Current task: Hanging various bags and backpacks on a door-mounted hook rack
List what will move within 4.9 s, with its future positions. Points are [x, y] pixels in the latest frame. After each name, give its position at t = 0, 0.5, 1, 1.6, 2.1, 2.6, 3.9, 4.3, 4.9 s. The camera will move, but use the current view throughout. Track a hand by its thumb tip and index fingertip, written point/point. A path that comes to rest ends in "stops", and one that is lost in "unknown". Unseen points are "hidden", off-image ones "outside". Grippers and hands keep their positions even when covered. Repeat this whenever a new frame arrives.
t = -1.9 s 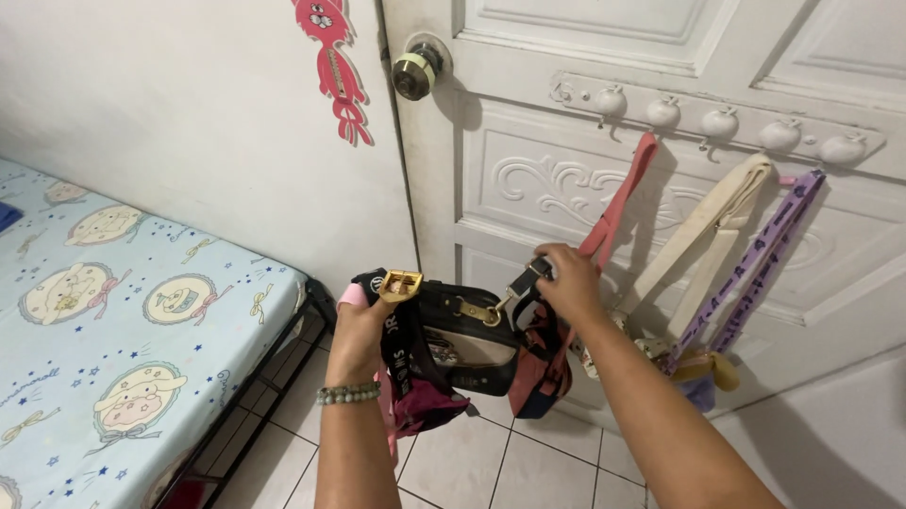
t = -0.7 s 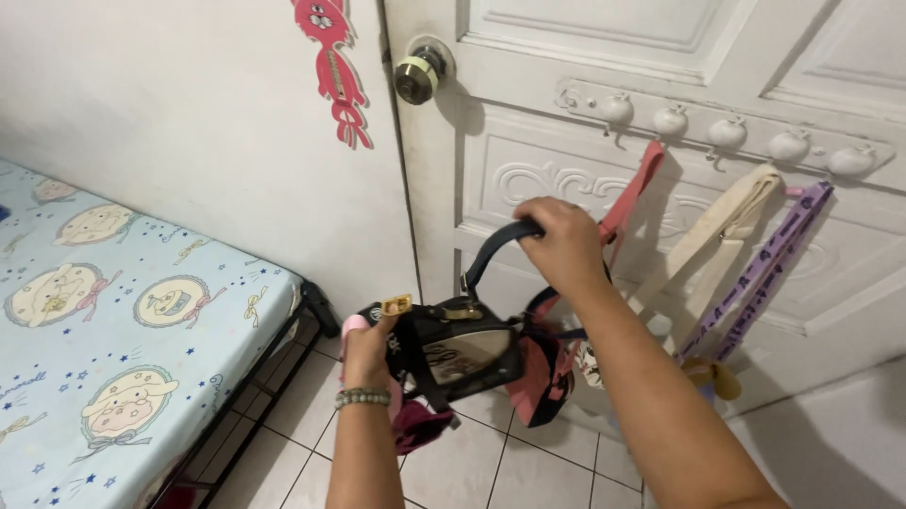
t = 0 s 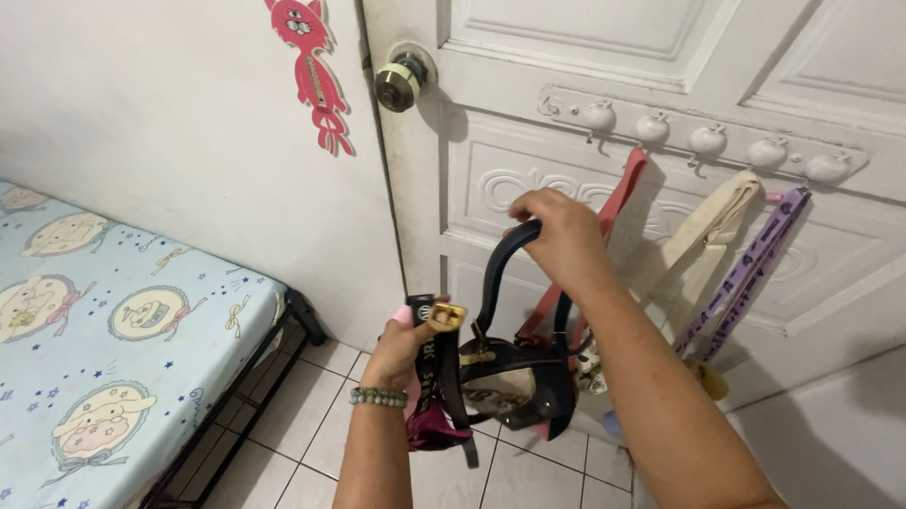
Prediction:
navy and cream rabbit backpack: [510, 385] [506, 392] [514, 367] [529, 351] [538, 314] [530, 319] [487, 298] stops
black belt with gold buckle: [452, 379] [480, 354] [495, 343] [510, 302] [519, 263] [511, 274] [513, 317] [532, 349] [654, 301]
magenta bag with black lettered strap: [433, 424] [448, 396] [461, 380] [481, 335] [491, 300] [483, 310] [485, 359] [503, 395] [589, 395]
pink unicorn waist bag: [411, 396] [370, 381] [382, 363] [404, 312] [420, 270] [419, 272] [420, 337] [498, 428] [559, 425]
left hand: [456, 318]/[451, 299] [495, 296]/[484, 284] [496, 271]/[484, 271] [524, 221]/[512, 216] [538, 178]/[525, 177] [533, 195]/[515, 200] [534, 238]/[504, 247] [577, 252]/[542, 260] [618, 261]/[618, 251]
right hand: [511, 233]/[513, 217] [511, 263]/[500, 247] [556, 236]/[547, 212] [573, 198]/[573, 161] [611, 146]/[609, 133] [600, 143]/[604, 143] [552, 257]/[540, 230] [576, 253]/[572, 240] [680, 232]/[659, 238]

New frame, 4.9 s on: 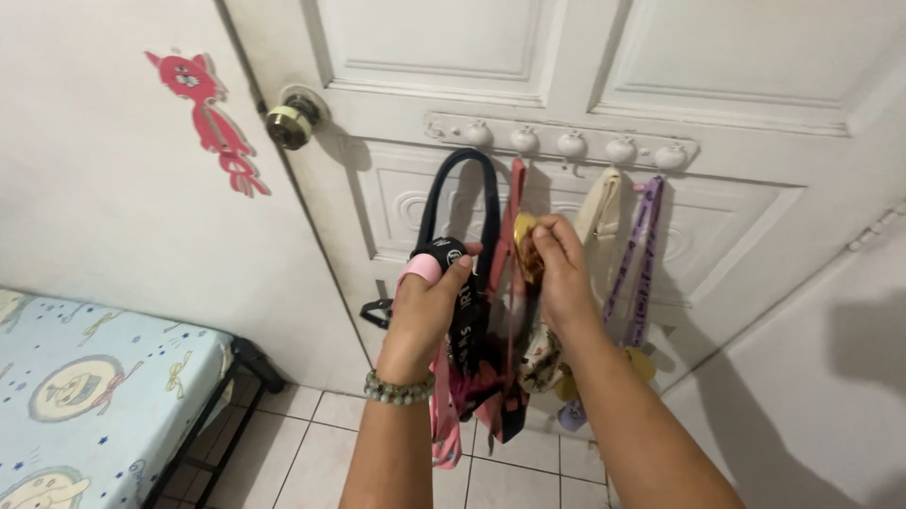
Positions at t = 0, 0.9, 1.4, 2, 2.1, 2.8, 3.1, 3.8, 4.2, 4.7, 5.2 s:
black belt with gold buckle: [528, 290] [610, 339] [602, 307] [576, 344] [576, 343] [592, 328] [596, 345] [666, 359] [702, 429] [740, 439] [709, 343]
magenta bag with black lettered strap: [474, 385] [542, 328] [548, 327] [547, 326] [547, 326] [535, 346] [496, 368] stops
pink unicorn waist bag: [444, 417] [530, 404] [521, 381] [519, 362] [518, 364] [493, 370] [492, 371] [554, 451] [586, 425] [622, 391] [621, 368]
left hand: [476, 257]/[483, 249] [568, 208]/[562, 208] [550, 197]/[542, 176] [548, 183]/[542, 173] [548, 185]/[544, 176] [535, 203]/[528, 184] [549, 202]/[538, 192] [718, 270]/[731, 363] [683, 284]/[661, 295] [671, 236]/[669, 227] [660, 184]/[656, 189]
right hand: [537, 225]/[524, 232] [569, 229]/[572, 209] [582, 188]/[581, 171] [582, 176]/[578, 155] [583, 176]/[578, 158] [584, 193]/[596, 181] [548, 259]/[546, 237] [680, 266]/[603, 256] [699, 286]/[696, 278] [729, 238]/[727, 233] [698, 191]/[693, 189]

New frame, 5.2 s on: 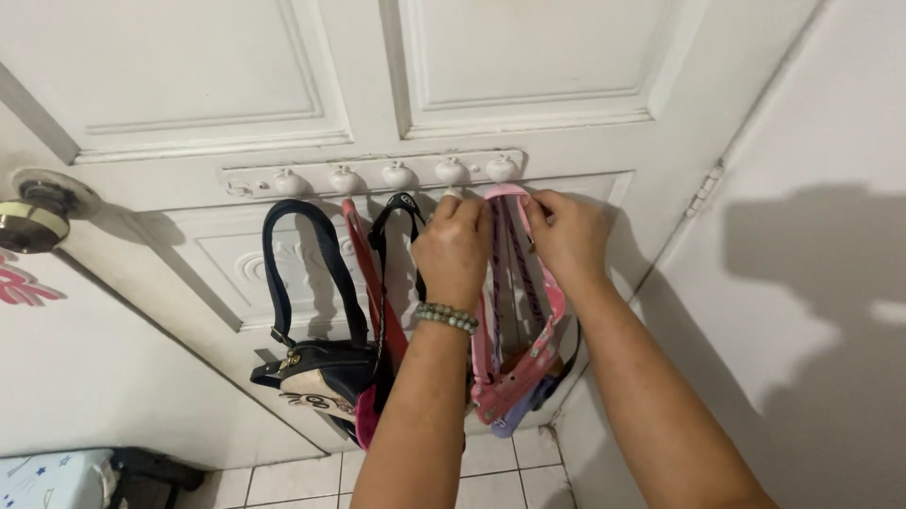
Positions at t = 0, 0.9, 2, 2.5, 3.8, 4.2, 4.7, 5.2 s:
navy and cream rabbit backpack: [323, 382] [323, 382] [323, 382] [323, 382] [308, 379] [319, 384] [307, 382] [273, 396]
black belt with gold buckle: [573, 353] [534, 342] [270, 383] [292, 385] [339, 368] [333, 373] [310, 371] [260, 367]
left hand: [486, 202]/[483, 208] [512, 310]/[540, 307] [310, 358]/[307, 332] [306, 277]/[310, 264] [343, 215]/[336, 214] [340, 246]/[320, 248] [281, 237]/[284, 229] [176, 283]/[190, 277]
right hand: [528, 199]/[526, 196] [513, 251]/[524, 226] [329, 324]/[331, 306] [369, 289]/[368, 290] [376, 264]/[373, 259] [364, 265]/[363, 261] [347, 244]/[344, 242] [296, 209]/[297, 214]

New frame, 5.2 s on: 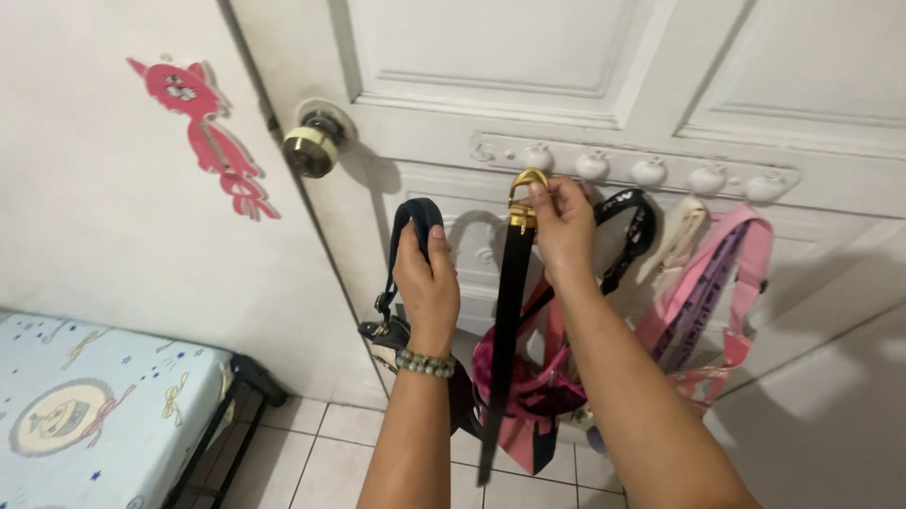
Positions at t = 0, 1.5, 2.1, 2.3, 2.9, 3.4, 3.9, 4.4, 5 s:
navy and cream rabbit backpack: [394, 346] [412, 420] [425, 438] [429, 451] [411, 500] outside outside outside [368, 470]
black belt with gold buckle: [505, 328] [465, 335] [467, 341] [467, 354] [466, 377] [526, 403] stops
left hand: [429, 229]/[430, 225] [399, 264]/[407, 259] [411, 269]/[417, 262] [404, 275]/[405, 267] [370, 332]/[372, 321] [362, 378]/[355, 357] [363, 454]/[407, 462] [313, 451]/[280, 471] [344, 428]/[344, 424]
right hand: [534, 182]/[530, 186] [544, 187]/[553, 181] [528, 200]/[549, 183] [483, 263]/[507, 241] [457, 361]/[453, 340] [378, 401]/[384, 348] [349, 393]/[347, 398] [361, 450]/[352, 454] [452, 399]/[430, 384]

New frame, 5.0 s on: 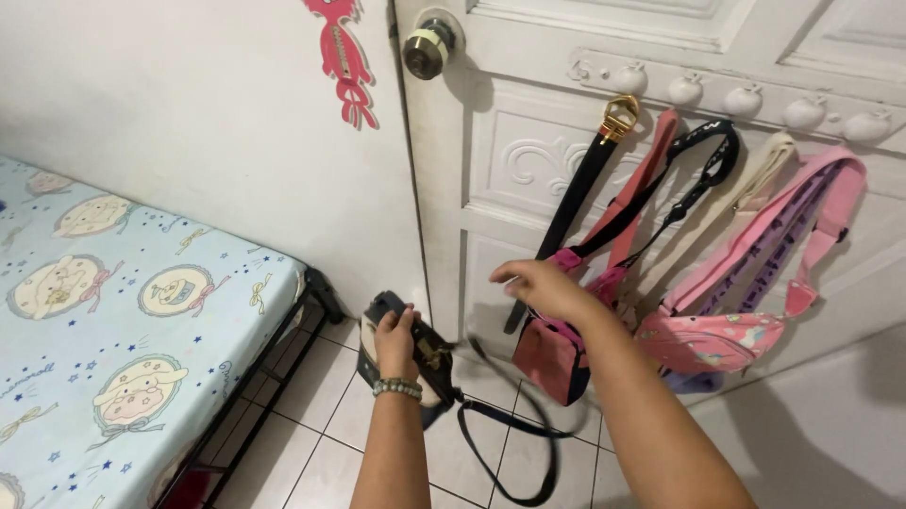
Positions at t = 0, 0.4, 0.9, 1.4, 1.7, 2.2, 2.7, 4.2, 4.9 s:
navy and cream rabbit backpack: [418, 361] [449, 335] [502, 322] [506, 273] [522, 261] [548, 251] [553, 232] stops
left hand: [408, 310]/[407, 309] [447, 267]/[437, 270] [442, 269]/[429, 254] [467, 303]/[445, 295] [506, 304]/[490, 296] [528, 294]/[514, 280] [533, 272]/[522, 260] [536, 279]/[525, 268] [547, 287]/[503, 278]
right hand: [508, 290]/[490, 276] [464, 320]/[457, 278] [525, 233]/[522, 228] [603, 193]/[592, 185] [633, 174]/[620, 168] [652, 143]/[650, 128] [635, 108]/[638, 101] [621, 146]/[635, 130] [624, 219]/[640, 185]

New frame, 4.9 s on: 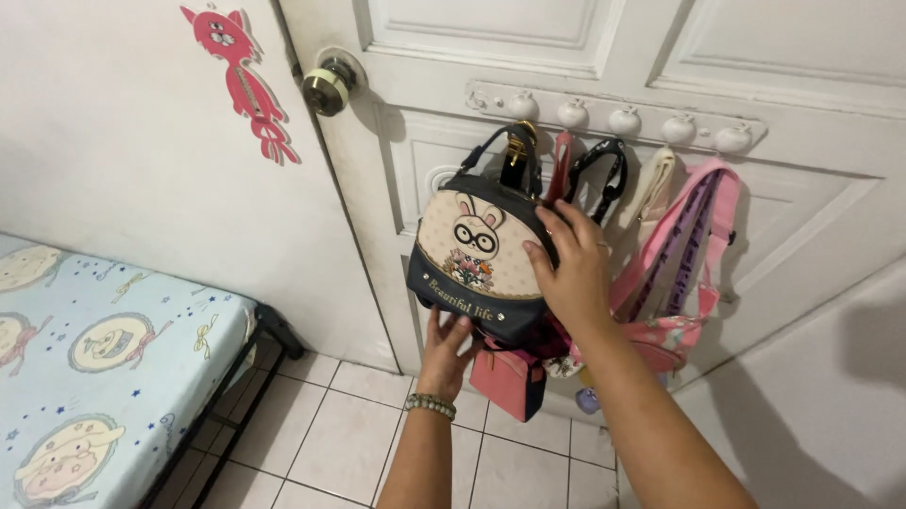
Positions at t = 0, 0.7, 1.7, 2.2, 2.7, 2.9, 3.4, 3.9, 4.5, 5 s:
coral and navy sling bag: [507, 379] [507, 379] [506, 380] [514, 386] [506, 388] [496, 376] [491, 373] stops
left hand: [469, 312]/[434, 304] [465, 348]/[429, 340] [526, 391]/[510, 378] [535, 365]/[518, 346] [502, 394]/[479, 375] [504, 392]/[478, 371] [498, 398]/[473, 373] [420, 434]/[406, 407] [320, 458]/[297, 443] [241, 454]/[222, 442]
right hand: [527, 241]/[537, 208] [544, 292]/[551, 259] [543, 393]/[548, 383] [517, 389]/[539, 381] [531, 386]/[531, 375] [525, 381]/[534, 370] [506, 396]/[521, 386] [435, 402]/[441, 379] [322, 420]/[323, 392] [235, 415]/[241, 392]

